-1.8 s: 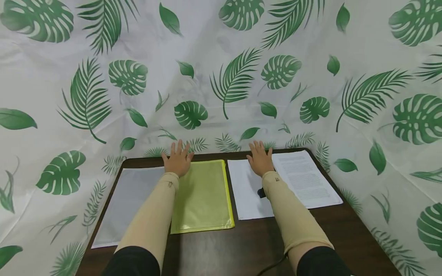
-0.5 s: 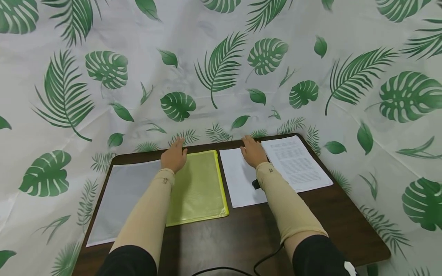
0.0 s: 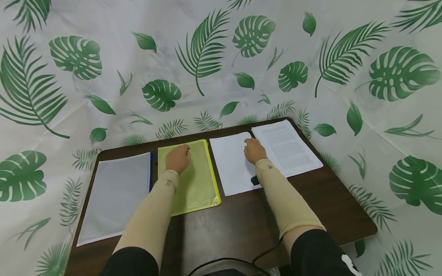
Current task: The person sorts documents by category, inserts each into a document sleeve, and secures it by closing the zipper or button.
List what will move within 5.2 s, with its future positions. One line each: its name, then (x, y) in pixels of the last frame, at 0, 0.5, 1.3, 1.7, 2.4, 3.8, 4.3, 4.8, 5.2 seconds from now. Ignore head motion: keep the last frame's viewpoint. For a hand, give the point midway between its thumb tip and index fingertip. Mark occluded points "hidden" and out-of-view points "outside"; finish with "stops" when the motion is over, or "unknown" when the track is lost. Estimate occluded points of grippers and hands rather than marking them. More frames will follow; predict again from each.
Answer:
blank white paper sheets: (235, 163) (235, 163) (235, 163) (235, 163) (235, 158) (236, 155) stops
left hand: (192, 151) (211, 166) (219, 169) (224, 169) (224, 168) (223, 168) (222, 166) (224, 169) (223, 165)
right hand: (248, 144) (262, 158) (262, 159) (262, 158) (262, 158) stops

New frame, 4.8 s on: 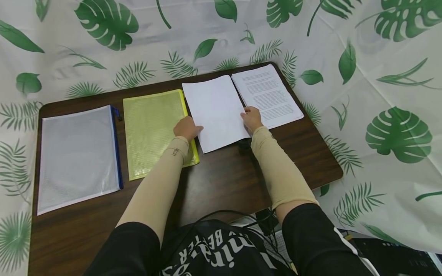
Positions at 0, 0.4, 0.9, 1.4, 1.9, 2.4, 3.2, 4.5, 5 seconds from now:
yellow zippered document sleeve: (158, 133) (165, 133) (167, 133) (168, 131) (168, 131) (168, 131) (169, 130) (163, 130) (163, 129)
left hand: (200, 129) (200, 124) (200, 120) (200, 120) (202, 119) (198, 118) (193, 118) (189, 118) (188, 117)

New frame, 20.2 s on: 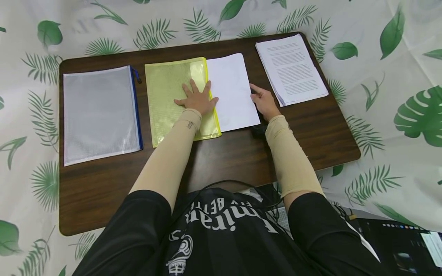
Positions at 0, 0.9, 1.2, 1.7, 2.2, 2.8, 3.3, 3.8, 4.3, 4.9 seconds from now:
blank white paper sheets: (224, 93) (219, 94) (220, 94) (220, 94) (217, 93) (218, 93) (216, 96) (215, 95) (214, 95) (210, 98)
right hand: (252, 89) (249, 89) (248, 89) (249, 91) (246, 89) (246, 90) (245, 90) (243, 91) (241, 91) (238, 93)

